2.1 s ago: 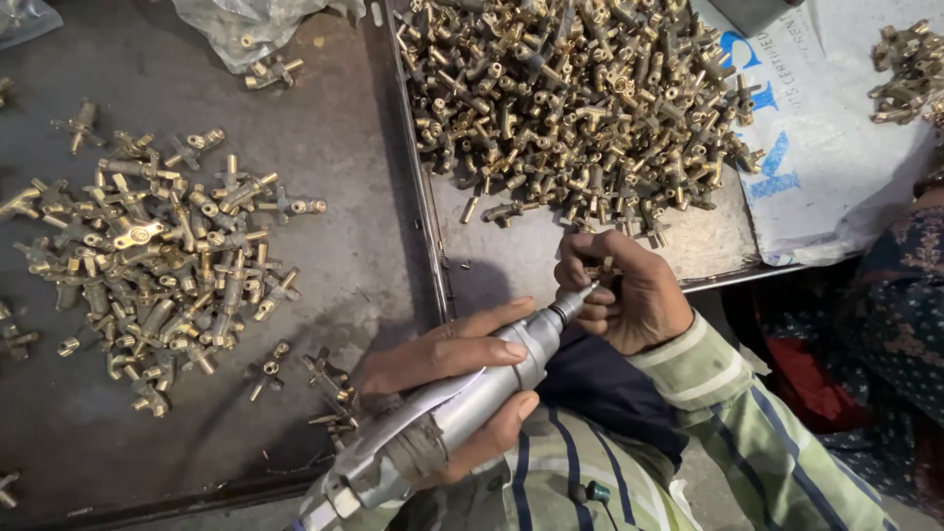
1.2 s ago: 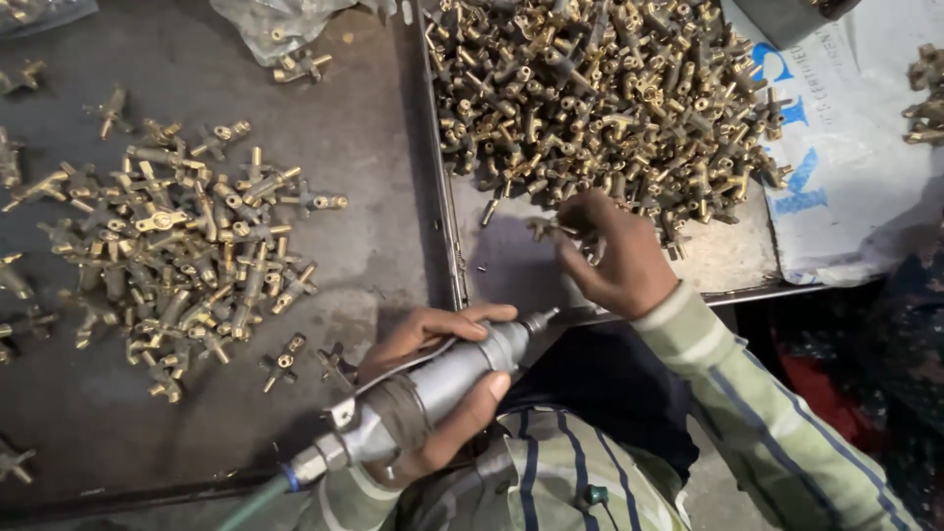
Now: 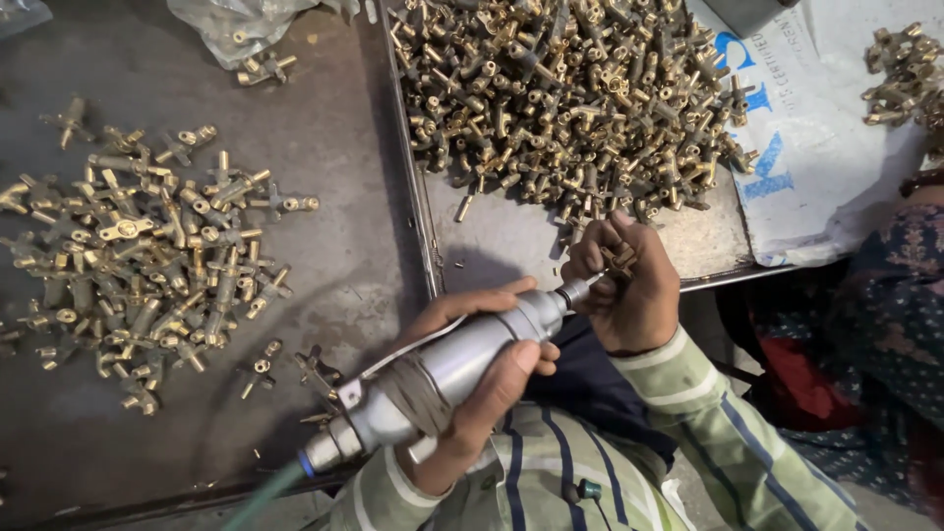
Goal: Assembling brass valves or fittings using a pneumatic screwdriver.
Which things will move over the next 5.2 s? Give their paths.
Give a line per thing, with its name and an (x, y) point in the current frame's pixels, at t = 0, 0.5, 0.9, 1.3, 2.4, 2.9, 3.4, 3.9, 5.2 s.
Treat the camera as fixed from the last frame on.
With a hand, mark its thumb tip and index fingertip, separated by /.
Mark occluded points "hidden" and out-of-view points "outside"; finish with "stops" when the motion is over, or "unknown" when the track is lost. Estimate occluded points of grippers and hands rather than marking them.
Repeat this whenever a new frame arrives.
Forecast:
silver pneumatic screwdriver: (447, 372) (433, 338) (460, 348) (446, 362) (451, 384) (432, 360) (444, 353) (444, 378) (465, 395)
brass valve: (618, 263) (619, 267) (562, 236) hidden hidden hidden hidden hidden hidden
brass valve: hidden hidden hidden (597, 237) (608, 269) (609, 269) hidden hidden hidden
brass valve: hidden hidden hidden hidden (517, 238) (517, 238) (517, 238) (520, 235) (606, 255)
left hand: (525, 350)/(506, 296) (476, 314)/(480, 277) (510, 341)/(511, 307) (504, 354)/(505, 327) (524, 363)/(513, 309) (494, 340)/(484, 290) (501, 335)/(495, 294) (501, 378)/(500, 343) (543, 378)/(511, 315)
right hand: (626, 212)/(602, 261) (628, 228)/(607, 262) (601, 245)/(568, 206) (570, 237)/(598, 219) (606, 218)/(592, 271) (607, 226)/(597, 266) (563, 245)/(587, 272) (528, 241)/(533, 227) (608, 202)/(596, 257)

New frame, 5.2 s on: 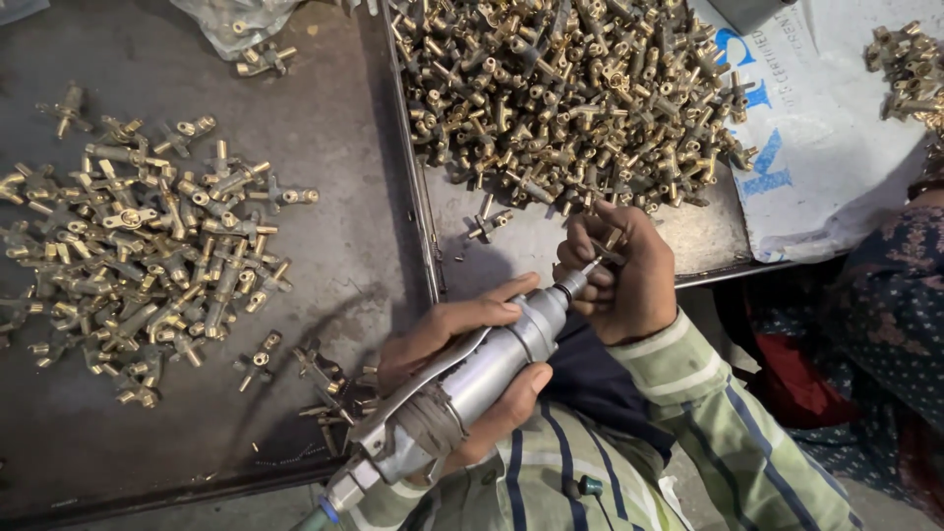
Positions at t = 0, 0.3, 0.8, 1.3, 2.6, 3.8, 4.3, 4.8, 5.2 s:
silver pneumatic screwdriver: (465, 389) (454, 380) (465, 371) (448, 399) (438, 367) (425, 350) (453, 364) (456, 390) (452, 387)
brass valve: (606, 251) (608, 255) (579, 220) hidden hidden hidden hidden hidden hidden
brass valve: (487, 223) (487, 223) (487, 223) (497, 217) (592, 256) hidden hidden hidden hidden
brass valve: hidden hidden hidden hidden hidden (554, 236) (598, 256) stops
left hand: (543, 373)/(511, 310) (528, 368)/(510, 302) (528, 369)/(520, 313) (508, 399)/(497, 351) (515, 349)/(501, 298) (483, 343)/(480, 302) (529, 343)/(514, 291) (534, 369)/(516, 298) (526, 375)/(516, 323)
right hand: (608, 199)/(596, 254) (604, 211)/(598, 258) (553, 237)/(576, 245) (491, 251)/(500, 237) (591, 217)/(581, 260) (566, 230)/(550, 214) (603, 212)/(586, 255) (589, 208)/(583, 263) (583, 222)/(585, 268)

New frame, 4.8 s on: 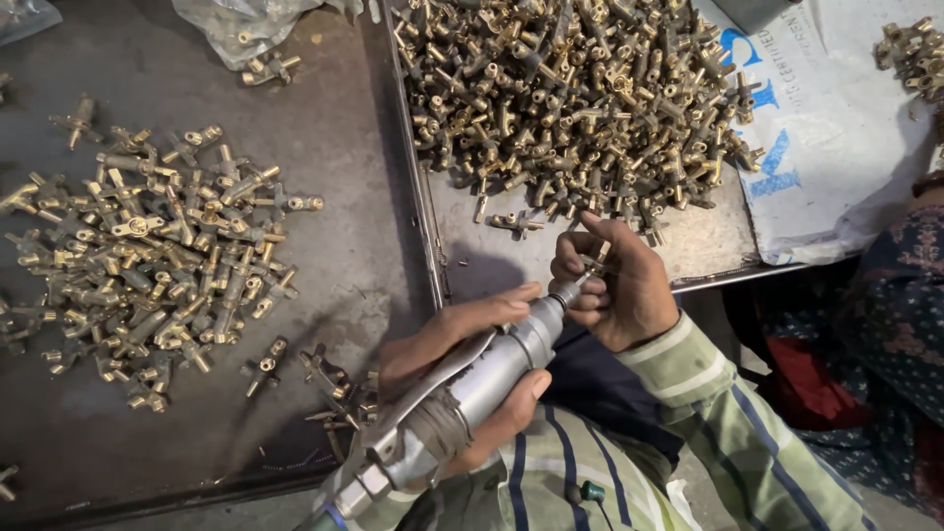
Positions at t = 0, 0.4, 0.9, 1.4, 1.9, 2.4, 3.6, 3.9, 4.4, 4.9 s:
silver pneumatic screwdriver: (460, 398) (457, 395) (467, 395) (417, 384) (442, 364) (450, 407) (447, 398) (416, 387) (409, 388) (399, 371)
brass valve: (596, 264) (601, 267) (537, 248) hidden hidden hidden hidden hidden hidden hidden
brass valve: (515, 224) (515, 224) (515, 224) (527, 255) (596, 256) (593, 269) hidden hidden hidden hidden
brass valve: hidden hidden hidden hidden hidden hidden hidden hidden (556, 251) (581, 237)
left hand: (538, 376)/(519, 306) (530, 383)/(520, 331) (525, 398)/(524, 342) (477, 376)/(464, 331) (519, 350)/(507, 294) (528, 387)/(507, 337) (514, 395)/(494, 342) (482, 390)/(456, 337) (478, 380)/(444, 336) (473, 345)/(460, 302)
right hand: (594, 213)/(588, 268) (588, 227)/(590, 273) (562, 247)/(550, 216) (536, 260)/(530, 243) (601, 210)/(582, 251) (582, 225)/(584, 273) (579, 177)/(583, 161) (588, 231)/(575, 206) (549, 266)/(553, 245) (602, 219)/(583, 228)

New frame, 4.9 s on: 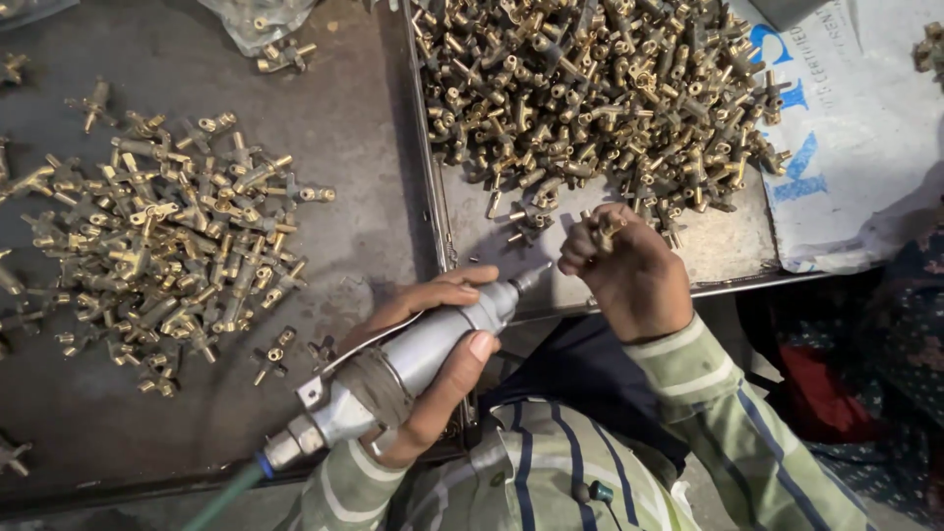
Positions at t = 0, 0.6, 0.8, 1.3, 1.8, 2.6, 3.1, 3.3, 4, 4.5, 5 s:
silver pneumatic screwdriver: (410, 363) (452, 388) (447, 385) (428, 336) (429, 337) (446, 391) (435, 383) (438, 381) (442, 390) (427, 381) (411, 369)
brass valve: (599, 233) (607, 251) (613, 253) (607, 261) (600, 259) (600, 262) (597, 263) (583, 261) hidden hidden hidden
brass valve: (527, 226) (527, 226) (527, 226) (527, 226) (527, 226) (527, 226) (527, 226) (527, 226) (520, 244) (506, 261) (493, 267)
left hand: (486, 339)/(474, 296) (535, 362)/(518, 309) (528, 355)/(514, 309) (468, 308)/(470, 274) (473, 311)/(474, 276) (536, 366)/(505, 306) (514, 355)/(500, 305) (512, 354)/(499, 305) (505, 384)/(497, 345) (490, 369)/(486, 335) (488, 346)/(476, 302)
right hand: (622, 215)/(601, 224) (616, 199)/(598, 253) (624, 196)/(602, 255) (624, 210)/(592, 253) (605, 213)/(589, 253) (595, 216)/(592, 263) (594, 220)/(588, 264) (595, 219)/(586, 259) (549, 265)/(533, 246) (545, 302)/(520, 272) (624, 229)/(595, 228)

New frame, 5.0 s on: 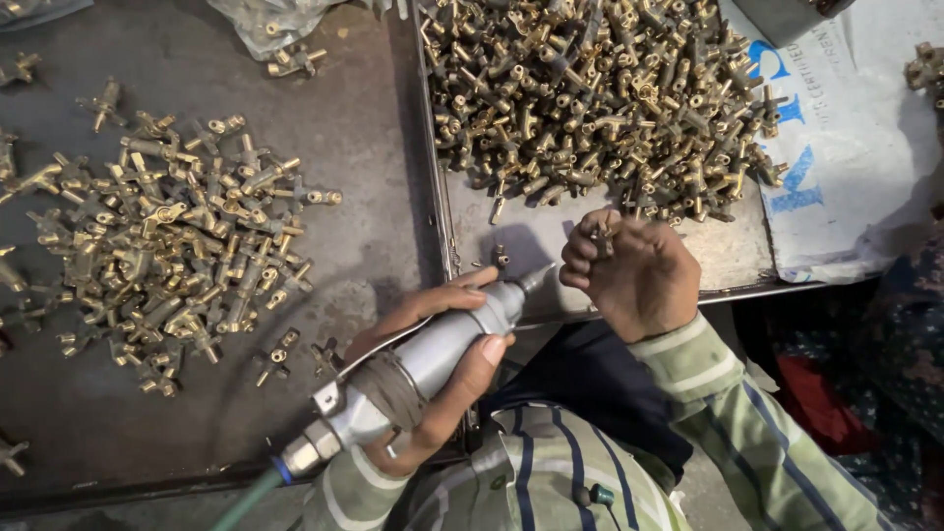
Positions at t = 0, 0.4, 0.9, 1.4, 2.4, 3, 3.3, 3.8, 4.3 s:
silver pneumatic screwdriver: (417, 369) (461, 389) (476, 399) (460, 402) (479, 434) (454, 389) (449, 392) (450, 388) (454, 379)
brass valve: (500, 261) (500, 261) (500, 261) (500, 261) (511, 254) (605, 261) (614, 269) stops
brass valve: (602, 236) (614, 263) (618, 262) (613, 270) hidden hidden hidden hidden hidden
left hand: (493, 347)/(483, 303) (542, 366)/(525, 307) (551, 382)/(533, 331) (538, 385)/(530, 343) (542, 441)/(522, 384) (533, 371)/(517, 312) (533, 376)/(517, 319) (531, 375)/(518, 319) (532, 363)/(519, 315)
right hand: (627, 234)/(598, 234) (620, 213)/(598, 266) (620, 213)/(607, 268) (611, 223)/(598, 271) (508, 291)/(497, 270) (615, 223)/(588, 265) (617, 226)/(603, 272) (624, 228)/(608, 275) (626, 227)/(606, 262)

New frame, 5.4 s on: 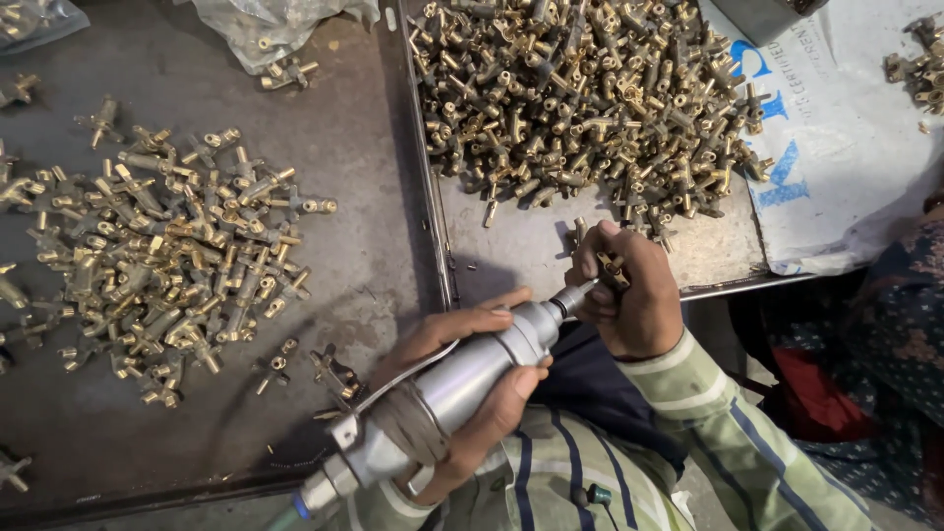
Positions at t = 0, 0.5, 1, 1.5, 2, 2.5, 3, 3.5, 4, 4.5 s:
silver pneumatic screwdriver: (445, 395) (471, 440) (473, 428) (450, 431) (443, 422) (413, 397) (430, 388) (458, 405) (406, 355) (444, 329)
brass valve: (611, 270) (594, 285) (582, 299) (596, 281) (596, 283) (594, 282) (592, 288) (411, 260) (170, 223) (170, 223)
brass valve: (577, 237) (577, 237) (577, 237) (577, 237) (577, 237) (577, 237) (577, 237) (577, 237) (585, 255) (593, 250)
left hand: (528, 382)/(501, 318) (518, 443)/(538, 402) (531, 422)/(548, 386) (533, 397)/(511, 341) (528, 399)/(503, 336) (495, 379)/(476, 316) (508, 369)/(494, 312) (530, 399)/(509, 352) (483, 335)/(474, 307) (513, 308)/(506, 273)
right hand: (616, 226)/(600, 271) (578, 248)/(586, 294) (566, 263)/(565, 311) (586, 246)/(583, 290) (584, 246)/(583, 290) (588, 244)/(582, 287) (588, 244)/(576, 283) (591, 220)/(581, 202) (607, 228)/(590, 231) (604, 228)/(576, 245)

